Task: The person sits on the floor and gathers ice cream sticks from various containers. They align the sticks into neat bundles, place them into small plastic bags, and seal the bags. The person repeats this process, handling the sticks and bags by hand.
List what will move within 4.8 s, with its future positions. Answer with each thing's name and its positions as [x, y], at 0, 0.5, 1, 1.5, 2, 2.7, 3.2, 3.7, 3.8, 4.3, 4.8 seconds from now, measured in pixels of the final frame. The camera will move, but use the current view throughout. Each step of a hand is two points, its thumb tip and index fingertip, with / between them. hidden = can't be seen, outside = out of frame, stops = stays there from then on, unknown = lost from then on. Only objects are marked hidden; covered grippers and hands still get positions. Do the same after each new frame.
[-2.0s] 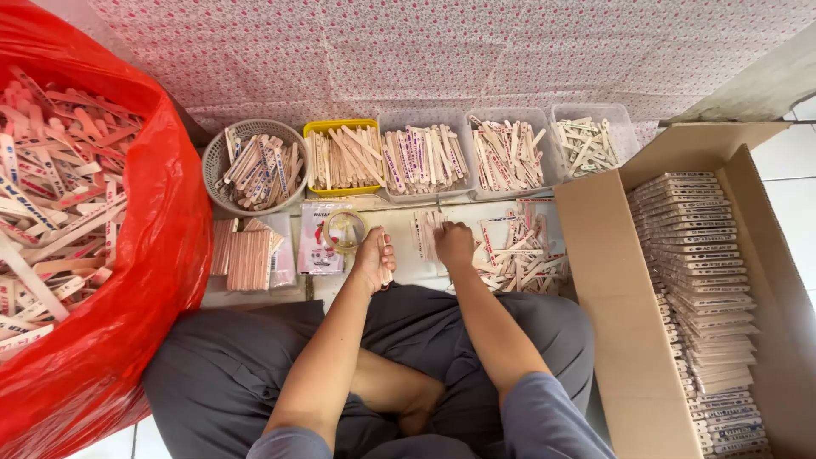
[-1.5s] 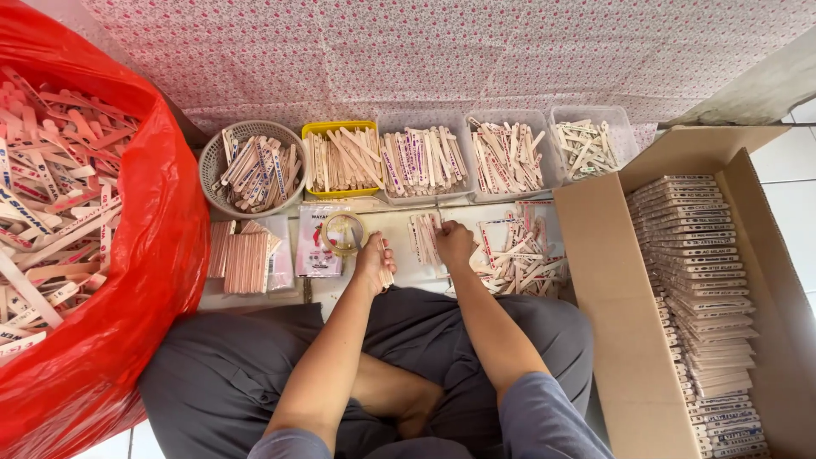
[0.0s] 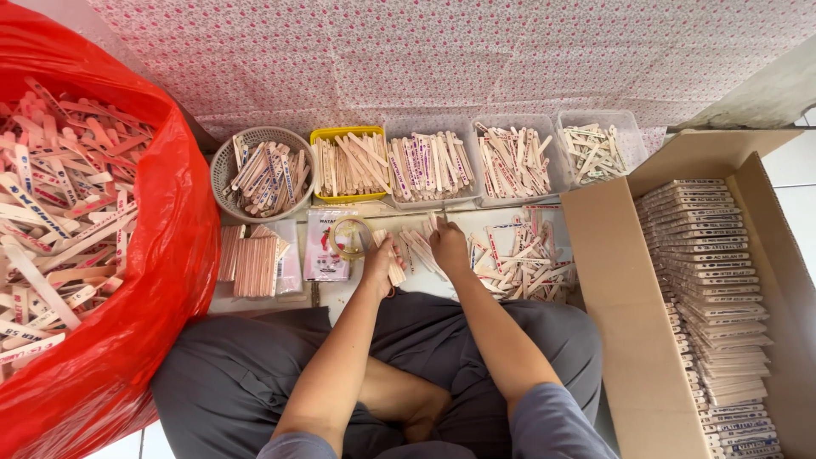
bundle of wooden ice cream sticks: [389, 258] [396, 249] [395, 245] [395, 245] [402, 254] [387, 263] [383, 259] [383, 261] [384, 260] [389, 243] [393, 237]
few printed ice cream sticks: [435, 226] [410, 240] [401, 238] hidden hidden hidden hidden hidden hidden hidden hidden
few printed ice cream sticks: hidden hidden hidden hidden hidden [424, 249] [424, 249] [427, 238] [427, 238] [421, 230] [407, 233]
left hand: [391, 232]/[394, 242] [403, 232]/[405, 234] [398, 229]/[401, 234] [405, 230]/[403, 231] [413, 233]/[413, 236] [401, 231]/[400, 237] [384, 227]/[382, 235] [384, 230]/[381, 238] [383, 229]/[381, 235] [398, 230]/[394, 231] [405, 226]/[398, 228]
right hand: [436, 233]/[438, 224] [409, 244]/[405, 231] [405, 245]/[405, 233] [409, 243]/[406, 233] [393, 299]/[409, 213] [397, 297]/[415, 211] [459, 244]/[464, 240] [430, 254]/[434, 245] [429, 253]/[433, 244] [429, 239]/[423, 237] [415, 239]/[407, 225]

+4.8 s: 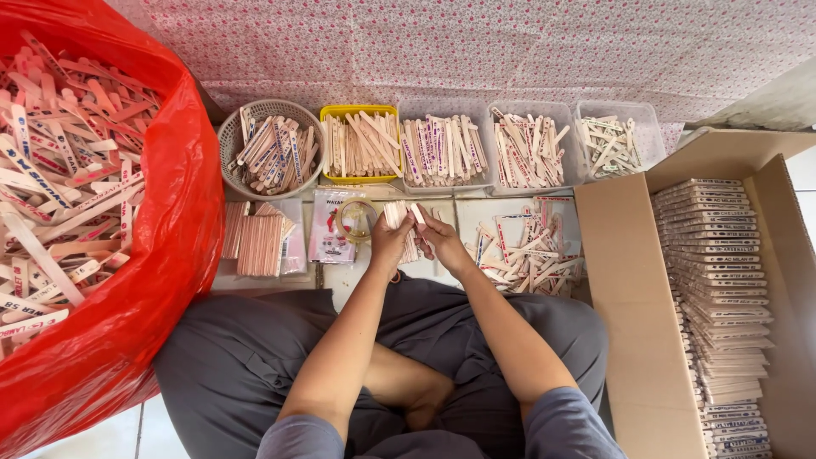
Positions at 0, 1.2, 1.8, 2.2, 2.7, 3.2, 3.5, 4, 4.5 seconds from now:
bundle of wooden ice cream sticks: [398, 222] [383, 215] [389, 213] [390, 214] [398, 218] [397, 218] [397, 219] [403, 222] [404, 221]
left hand: [411, 211]/[404, 212] [403, 206]/[388, 203] [411, 208]/[395, 203] [405, 205]/[394, 202] [413, 210]/[407, 209] stops
right hand: [422, 225]/[413, 210] [423, 222]/[421, 209] [423, 226]/[422, 219] [423, 220]/[429, 216] [417, 229]/[417, 219] [408, 232]/[416, 217] [407, 230]/[415, 217] [411, 225]/[420, 214] [421, 222]/[424, 215]

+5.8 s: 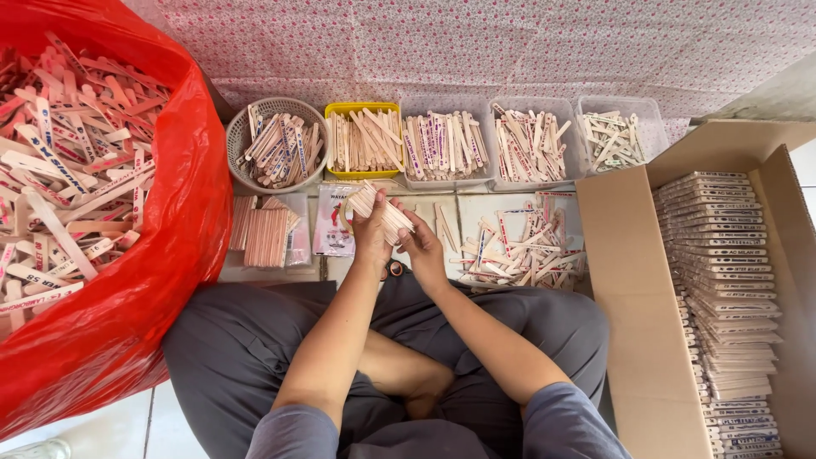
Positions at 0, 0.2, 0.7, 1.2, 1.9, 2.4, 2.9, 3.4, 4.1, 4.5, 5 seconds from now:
bundle of wooden ice cream sticks: [381, 213] [384, 214] [384, 217] [384, 218] [383, 219] [386, 219] [408, 217] [406, 216] [407, 220] [410, 219] [416, 213]
left hand: [383, 192]/[373, 189] [386, 195]/[376, 190] [379, 196]/[376, 194] [379, 195]/[375, 196] [393, 200]/[378, 198] [387, 200]/[382, 200] [398, 199]/[398, 194] [389, 196]/[399, 189] [400, 202]/[399, 201] [395, 199]/[395, 199] [384, 196]/[403, 186]
right hand: [401, 228]/[407, 210] [400, 229]/[405, 214] [401, 238]/[407, 211] [401, 251]/[409, 221] [414, 228]/[403, 218] [408, 222]/[405, 212] [424, 207]/[427, 208] [428, 202]/[426, 206] [438, 211]/[453, 200] [429, 207]/[432, 203] [440, 200]/[442, 206]

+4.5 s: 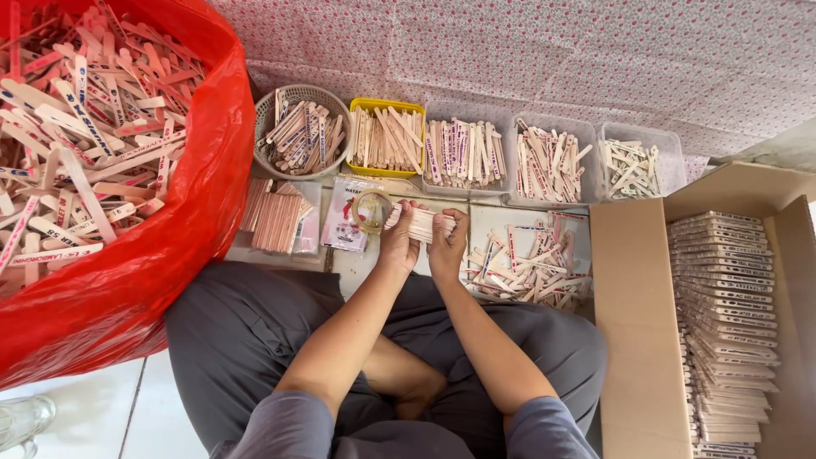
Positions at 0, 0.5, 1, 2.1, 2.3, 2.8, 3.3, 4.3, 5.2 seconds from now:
left hand: [407, 202]/[407, 201] [398, 198]/[417, 190] [413, 201]/[412, 189] [414, 201]/[404, 185] [417, 204]/[407, 187] [413, 201]/[393, 177] [411, 203]/[396, 188] [410, 201]/[397, 192] [407, 207]/[399, 201]
right hand: [440, 214]/[444, 211] [452, 209]/[453, 215] [445, 221]/[451, 218] [453, 218]/[446, 223] [446, 221]/[441, 223] [443, 223]/[433, 224] [450, 221]/[442, 216] [436, 215]/[460, 205] [448, 210]/[446, 210]

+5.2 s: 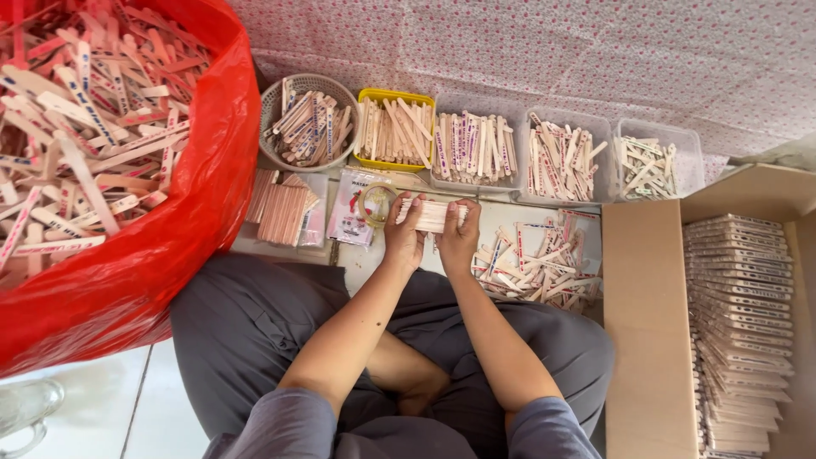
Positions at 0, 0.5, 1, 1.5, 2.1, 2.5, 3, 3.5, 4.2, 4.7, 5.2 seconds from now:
bundle of wooden ice cream sticks: [431, 215] [431, 217] [489, 197] [487, 203] [482, 205] [478, 209] [474, 211] [472, 212] [469, 213] [461, 212] [468, 206]
small clear plastic bag: hidden hidden [307, 210] [307, 210] [351, 184] [389, 198] [399, 214] [398, 203] [396, 204] [406, 199] [421, 208]
left hand: [416, 200]/[408, 193] [417, 201]/[409, 195] [357, 221]/[351, 213] [355, 210]/[350, 209] [350, 171]/[336, 156] [388, 202]/[375, 162] [407, 206]/[398, 182] [381, 193]/[386, 185] [401, 194]/[386, 177] [411, 197]/[405, 193] [418, 204]/[415, 200]
right hand: [458, 205]/[456, 204] [456, 205]/[454, 207] [522, 196]/[520, 196] [520, 202]/[517, 201] [514, 203]/[511, 202] [508, 205]/[505, 205] [503, 204]/[501, 206] [501, 204]/[498, 205] [497, 205]/[495, 207] [494, 201]/[492, 201] [496, 208]/[502, 205]

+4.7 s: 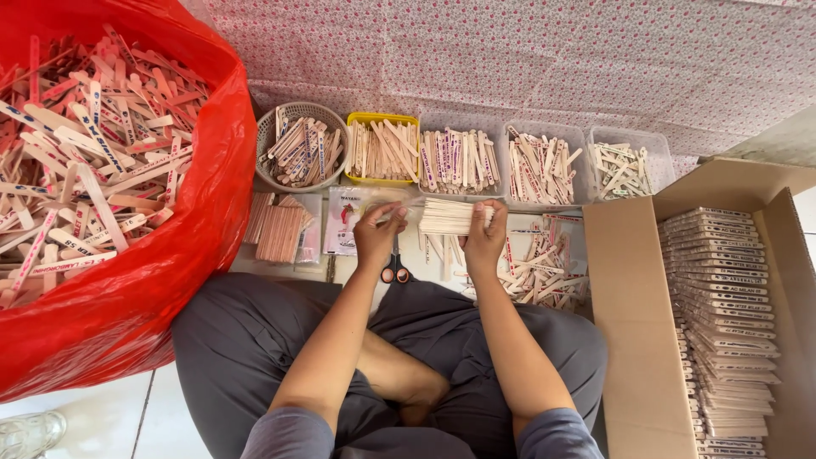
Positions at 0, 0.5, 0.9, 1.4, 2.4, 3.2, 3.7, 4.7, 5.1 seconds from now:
bundle of wooden ice cream sticks: [453, 218] [460, 212] [450, 212] [450, 215] [435, 210] [392, 224] [388, 219] [370, 229] [368, 230]
small clear plastic bag: [400, 209] [415, 218] [414, 204] [416, 197] [418, 203] [381, 216] [388, 219] [373, 230] [371, 231]
left hand: [405, 208]/[399, 204] [413, 214]/[410, 211] [423, 215]/[402, 197] [425, 213]/[405, 193] [449, 227]/[455, 208] [376, 190]/[357, 188] [398, 203]/[396, 205] [380, 211]/[379, 217] [379, 213]/[376, 217]
right hand: [483, 205]/[481, 206] [486, 212]/[491, 209] [478, 214]/[479, 213] [479, 221]/[476, 223] [465, 205]/[466, 206] [402, 246]/[405, 212] [418, 234]/[428, 213] [523, 247]/[533, 239] [534, 250]/[534, 244]

